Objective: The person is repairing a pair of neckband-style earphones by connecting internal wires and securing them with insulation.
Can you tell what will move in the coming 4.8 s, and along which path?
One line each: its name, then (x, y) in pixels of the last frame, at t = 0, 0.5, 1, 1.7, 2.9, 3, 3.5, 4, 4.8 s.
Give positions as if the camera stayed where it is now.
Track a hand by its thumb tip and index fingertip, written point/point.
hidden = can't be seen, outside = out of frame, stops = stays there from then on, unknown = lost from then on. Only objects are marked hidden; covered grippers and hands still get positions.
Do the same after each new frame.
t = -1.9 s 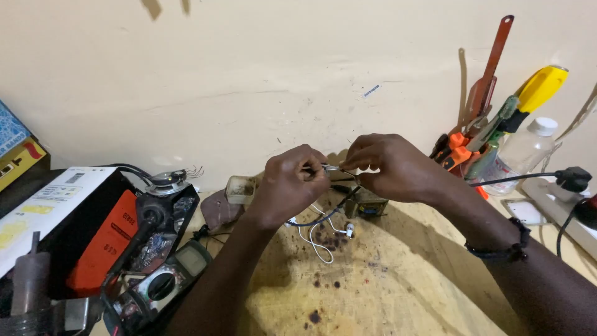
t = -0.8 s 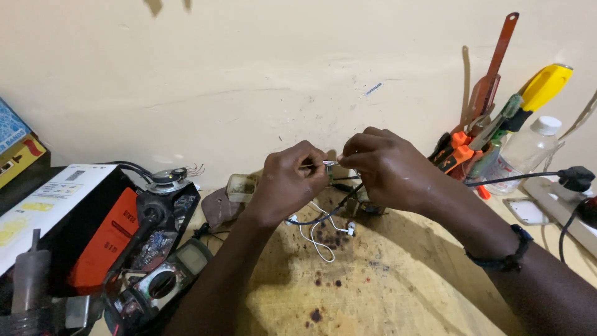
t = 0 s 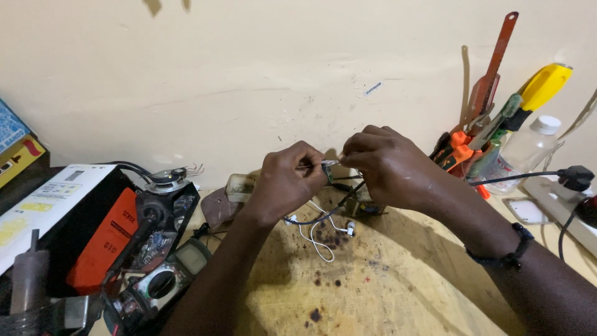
neckband earphones with white earbuds: (327, 214) (327, 214) (327, 214) (327, 214) (327, 214) (327, 214) (327, 214) (337, 180) (335, 170)
metal scissors: (335, 162) (335, 163) (335, 163) (411, 170) (432, 211) stops
left hand: (320, 167)/(319, 167) (321, 171)/(322, 169) (322, 173)/(322, 170) (317, 166)/(316, 168) (341, 171)/(345, 163) (343, 173)/(345, 165) (346, 182)/(340, 170) (336, 187)/(337, 169) (338, 170)/(339, 149)
right hand: (359, 166)/(343, 172) (360, 167)/(340, 173) (362, 165)/(340, 172) (426, 169)/(409, 173) (355, 147)/(351, 168) (356, 154)/(353, 170) (371, 145)/(367, 150) (365, 138)/(360, 141) (358, 147)/(352, 145)

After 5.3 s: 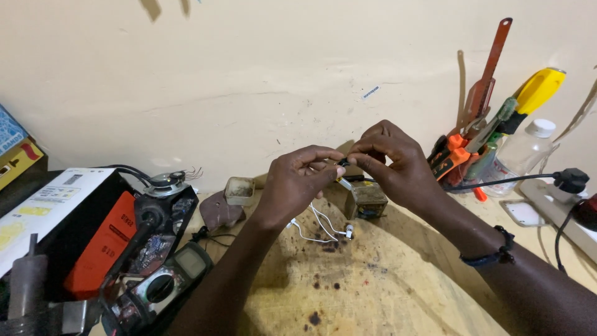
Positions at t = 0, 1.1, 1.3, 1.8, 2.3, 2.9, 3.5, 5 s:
neckband earphones with white earbuds: (333, 172) (333, 172) (334, 173) (337, 177) (338, 183) (339, 195) (339, 196) (326, 180)
small piece of black tape: (344, 161) (341, 163) (342, 164) (345, 169) (346, 176) (347, 187) hidden hidden
left hand: (337, 169)/(344, 153) (340, 165)/(339, 160) (341, 167)/(340, 163) (343, 171)/(340, 165) (346, 179)/(344, 174) (345, 194)/(344, 189) (349, 198)/(344, 196) (329, 162)/(339, 179)
right hand: (354, 154)/(347, 148) (350, 164)/(342, 160) (350, 159)/(342, 157) (353, 169)/(349, 162) (350, 173)/(347, 166) (350, 179)/(344, 176) (352, 176)/(351, 174) (349, 161)/(348, 155)

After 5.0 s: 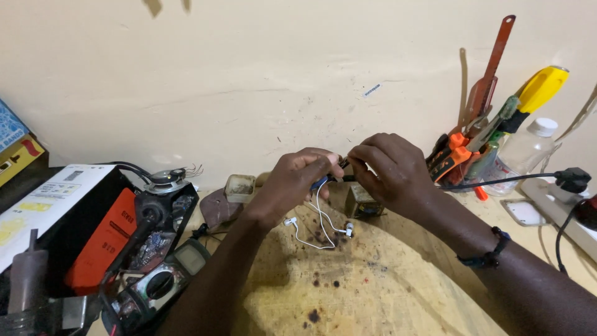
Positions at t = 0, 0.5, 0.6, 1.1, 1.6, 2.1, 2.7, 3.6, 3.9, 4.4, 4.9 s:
neckband earphones with white earbuds: (327, 177) (336, 164) (336, 163) (338, 161) (339, 161) (337, 160) (335, 159) (338, 162) (337, 161) (335, 157) (339, 160)
left hand: (331, 160)/(340, 176) (335, 161)/(341, 172) (333, 160)/(337, 171) (335, 163)/(339, 163) (335, 161)/(340, 160) (332, 166)/(337, 156) (329, 165)/(337, 151) (332, 160)/(335, 153) (333, 160)/(332, 154) stops
right hand: (351, 158)/(349, 153) (346, 165)/(345, 158) (346, 166)/(346, 157) (351, 161)/(346, 166) (351, 158)/(346, 162) (359, 150)/(353, 153) (351, 154)/(347, 154) (350, 153)/(345, 153) (349, 153)/(343, 152) (350, 167)/(345, 159) (351, 154)/(345, 154)

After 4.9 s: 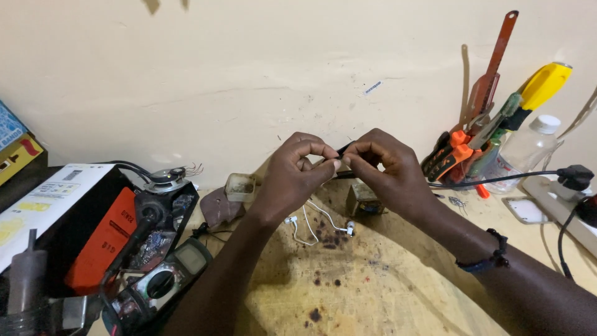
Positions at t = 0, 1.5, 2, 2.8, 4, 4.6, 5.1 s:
neckband earphones with white earbuds: (340, 159) (329, 165) (329, 165) (334, 157) (335, 161) (340, 162) (343, 161)
right hand: (351, 153)/(345, 152) (349, 157)/(346, 157) (345, 160)/(344, 156) (352, 155)/(341, 143) (354, 151)/(348, 146) (357, 155)/(356, 148) (358, 156)/(360, 146)

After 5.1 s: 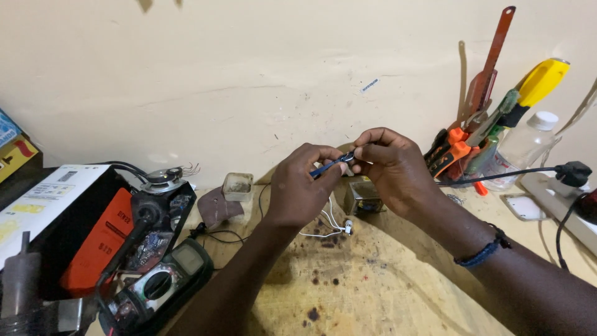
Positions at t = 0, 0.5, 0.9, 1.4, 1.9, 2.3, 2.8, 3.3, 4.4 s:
neckband earphones with white earbuds: (340, 160) (342, 160) (348, 161) (344, 158) (350, 161) (324, 146) (322, 154) (324, 157) (339, 161)
left hand: (338, 164)/(337, 156) (338, 165)/(336, 158) (345, 170)/(344, 163) (339, 165)/(339, 157) (346, 169)/(347, 161) (323, 148)/(323, 139) (320, 146)/(323, 134) (325, 149)/(329, 136) (334, 160)/(343, 151)
right hand: (355, 154)/(357, 144) (352, 154)/(357, 142) (356, 161)/(358, 144) (353, 155)/(348, 130) (361, 157)/(352, 140) (345, 168)/(340, 158) (328, 181)/(325, 188) (322, 192)/(321, 197) (356, 143)/(354, 146)

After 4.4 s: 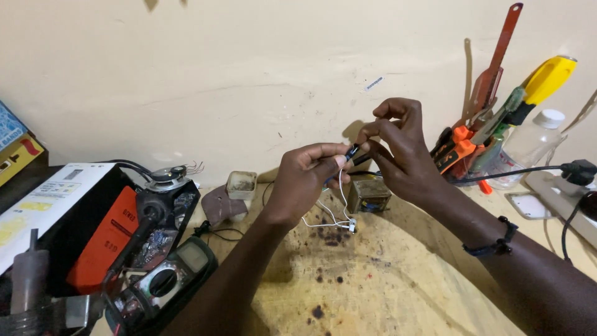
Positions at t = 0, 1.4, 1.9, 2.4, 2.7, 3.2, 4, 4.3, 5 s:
left hand: (341, 159)/(349, 149) (343, 163)/(349, 155) (342, 162)/(348, 152) (340, 173)/(348, 162) (339, 173)/(346, 163) (336, 165)/(341, 157) (336, 150)/(342, 151) (336, 150)/(340, 148) (338, 149)/(338, 138)
right hand: (362, 142)/(360, 144) (357, 151)/(351, 130) (350, 172)/(339, 147) (372, 142)/(362, 127) (370, 140)/(363, 128) (363, 145)/(361, 133) (357, 152)/(354, 135) (355, 154)/(353, 139) (350, 164)/(348, 155)

